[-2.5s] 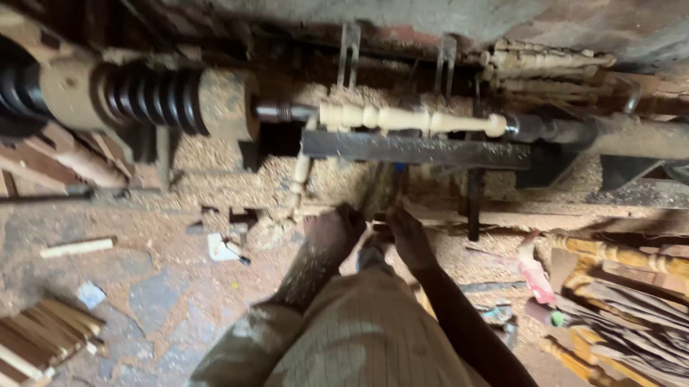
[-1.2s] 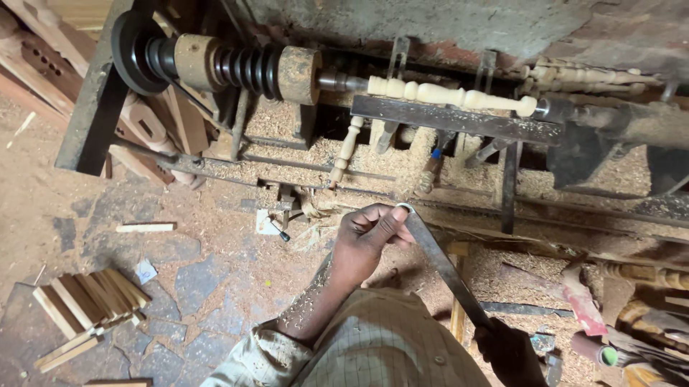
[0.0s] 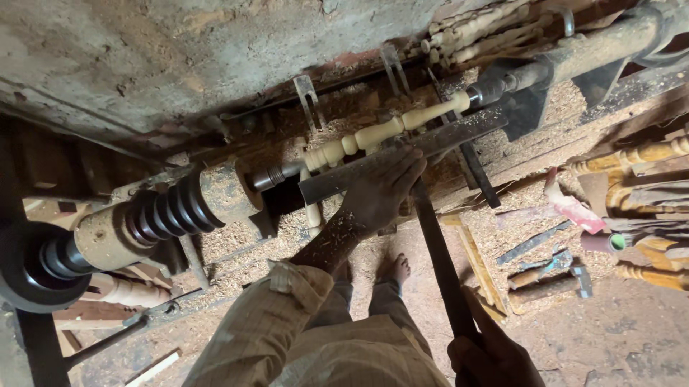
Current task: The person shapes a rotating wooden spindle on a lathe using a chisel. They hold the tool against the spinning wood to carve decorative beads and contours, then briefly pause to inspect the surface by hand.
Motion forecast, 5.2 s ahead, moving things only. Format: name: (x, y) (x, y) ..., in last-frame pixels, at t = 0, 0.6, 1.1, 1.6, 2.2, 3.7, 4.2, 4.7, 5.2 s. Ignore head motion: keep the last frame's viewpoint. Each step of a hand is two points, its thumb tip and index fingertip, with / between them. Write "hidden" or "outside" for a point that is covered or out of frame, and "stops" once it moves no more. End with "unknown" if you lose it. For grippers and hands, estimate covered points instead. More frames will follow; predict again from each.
long dark steel turning chisel: (441, 261) (441, 262) (477, 238) (461, 246) (449, 260) (448, 258) (447, 259) (449, 257) (486, 241)
left hand: (401, 180)/(426, 159) (395, 182)/(419, 161) (416, 179)/(419, 160) (401, 183)/(415, 161) (406, 176)/(423, 158) (403, 178)/(423, 156) (405, 178)/(427, 156) (411, 177)/(431, 155) (437, 163)/(452, 145)
right hand: (459, 345)/(467, 296) (465, 348)/(468, 299) (533, 320)/(524, 283) (521, 343)/(514, 298) (489, 352)/(485, 305) (478, 350)/(485, 307) (467, 349)/(477, 304) (466, 341)/(481, 301) (530, 336)/(523, 287)

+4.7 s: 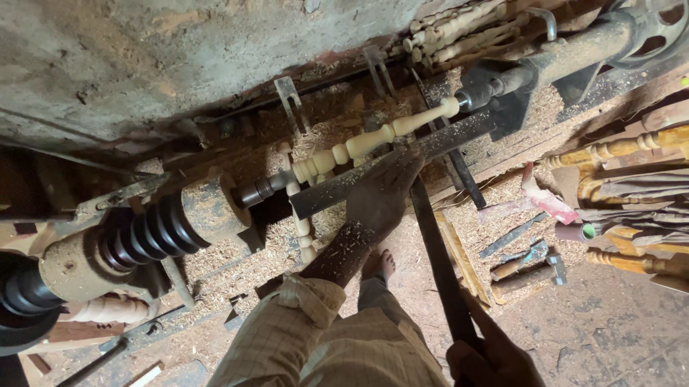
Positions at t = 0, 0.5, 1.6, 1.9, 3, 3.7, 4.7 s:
long dark steel turning chisel: (440, 260) (475, 242) (492, 237) (472, 240) (477, 236) (465, 242) (450, 243)
left hand: (400, 182)/(419, 160) (426, 168)/(441, 150) (427, 170)/(439, 155) (423, 167)/(440, 154) (430, 166)/(438, 156) (425, 165)/(439, 155) (443, 160)/(452, 143)
right hand: (459, 343)/(470, 300) (518, 332)/(509, 284) (544, 319)/(534, 278) (513, 332)/(506, 289) (527, 324)/(519, 286) (496, 335)/(494, 290) (448, 316)/(465, 279)

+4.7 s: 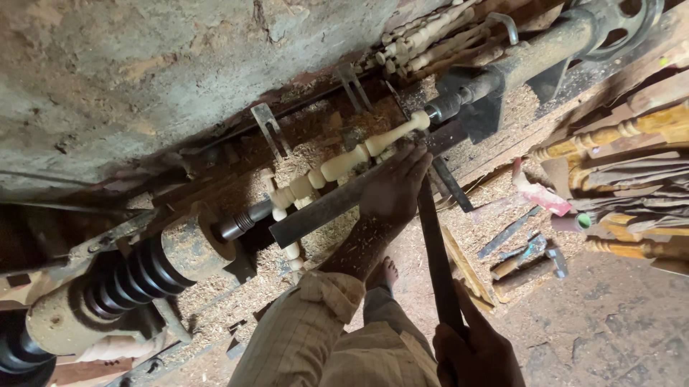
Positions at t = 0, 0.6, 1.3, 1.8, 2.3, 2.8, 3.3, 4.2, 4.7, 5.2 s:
long dark steel turning chisel: (436, 253) (475, 234) (492, 196) (487, 171) (488, 154) (487, 162) (507, 200) (467, 259) (510, 241) (526, 208)
left hand: (421, 171)/(429, 153) (429, 167)/(444, 145) (417, 163)/(420, 151) (409, 149)/(399, 141) (411, 140)/(394, 126) (407, 152)/(405, 137) (412, 141)/(410, 127) (422, 168)/(439, 149) (426, 168)/(441, 146) (426, 164)/(427, 148)
right hand: (440, 327)/(456, 287) (508, 313)/(501, 272) (572, 242)/(543, 219) (570, 193)/(530, 172) (560, 161)/(518, 149) (568, 180)/(526, 161) (587, 239)/(567, 199) (482, 349)/(502, 306) (579, 336)/(583, 293) (622, 282)/(607, 238)

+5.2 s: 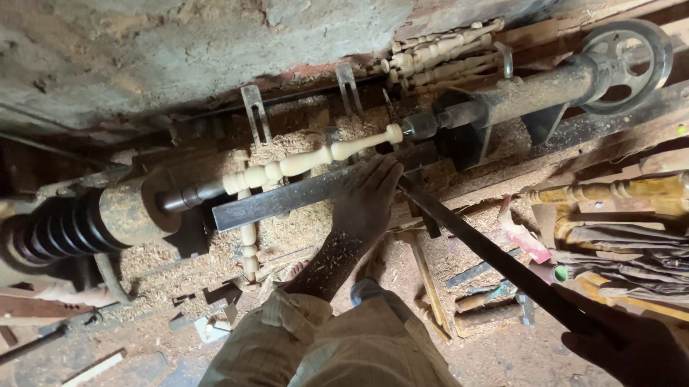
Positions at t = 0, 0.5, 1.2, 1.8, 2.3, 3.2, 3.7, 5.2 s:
long dark steel turning chisel: (487, 249) (448, 275) (436, 284) (492, 239) (492, 204) (466, 230) (415, 280) (333, 307)
left hand: (394, 183)/(398, 167) (388, 185)/(406, 169) (404, 193)/(420, 167) (399, 180)/(406, 164) (388, 155)/(391, 146) (375, 187)/(377, 170) (343, 219)/(360, 190) (343, 208)/(353, 183)
right hand: (570, 347)/(568, 299) (477, 372)/(498, 330) (446, 379)/(478, 338) (578, 315)/(572, 271) (584, 259)/(559, 218) (546, 291)/(532, 249) (502, 350)/(498, 302) unknown

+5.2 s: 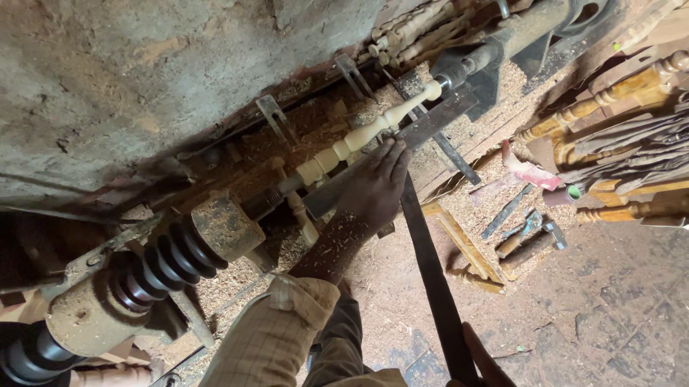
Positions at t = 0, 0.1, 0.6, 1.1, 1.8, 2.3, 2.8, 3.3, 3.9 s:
long dark steel turning chisel: (431, 263) (430, 263) (433, 262) (449, 257) (480, 245) (449, 255) (435, 260) (435, 259) (492, 238)

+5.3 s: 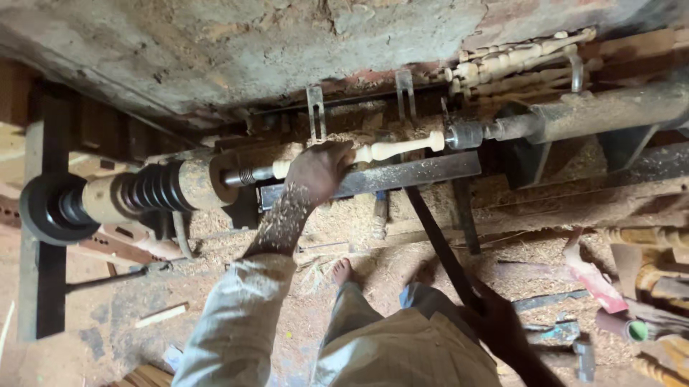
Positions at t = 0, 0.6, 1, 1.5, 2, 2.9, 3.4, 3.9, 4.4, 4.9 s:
long dark steel turning chisel: (439, 242) (386, 196) (338, 144) stops
wide flat chisel with blue-banded wooden handle: (381, 198) (381, 198) (377, 210) (418, 283) (376, 246) (357, 248) (330, 243) (370, 243) (373, 243) (345, 245)
left hand: (349, 152)/(345, 160) (344, 181)/(350, 132) (340, 163)/(329, 139) (336, 265)/(334, 246) (350, 218)/(365, 201) (349, 214)/(356, 201) (336, 211)/(349, 197) (354, 212)/(362, 197) (358, 212)/(361, 196) (343, 218)/(352, 197)
right hand: (449, 301)/(462, 260) (381, 218)/(400, 185) (357, 215)/(360, 208) (412, 324)/(430, 286) (367, 300)/(386, 241) (338, 301)/(372, 255) (292, 290)/(297, 280) (360, 299)/(379, 237) (366, 302)/(388, 243) (320, 292)/(341, 237)

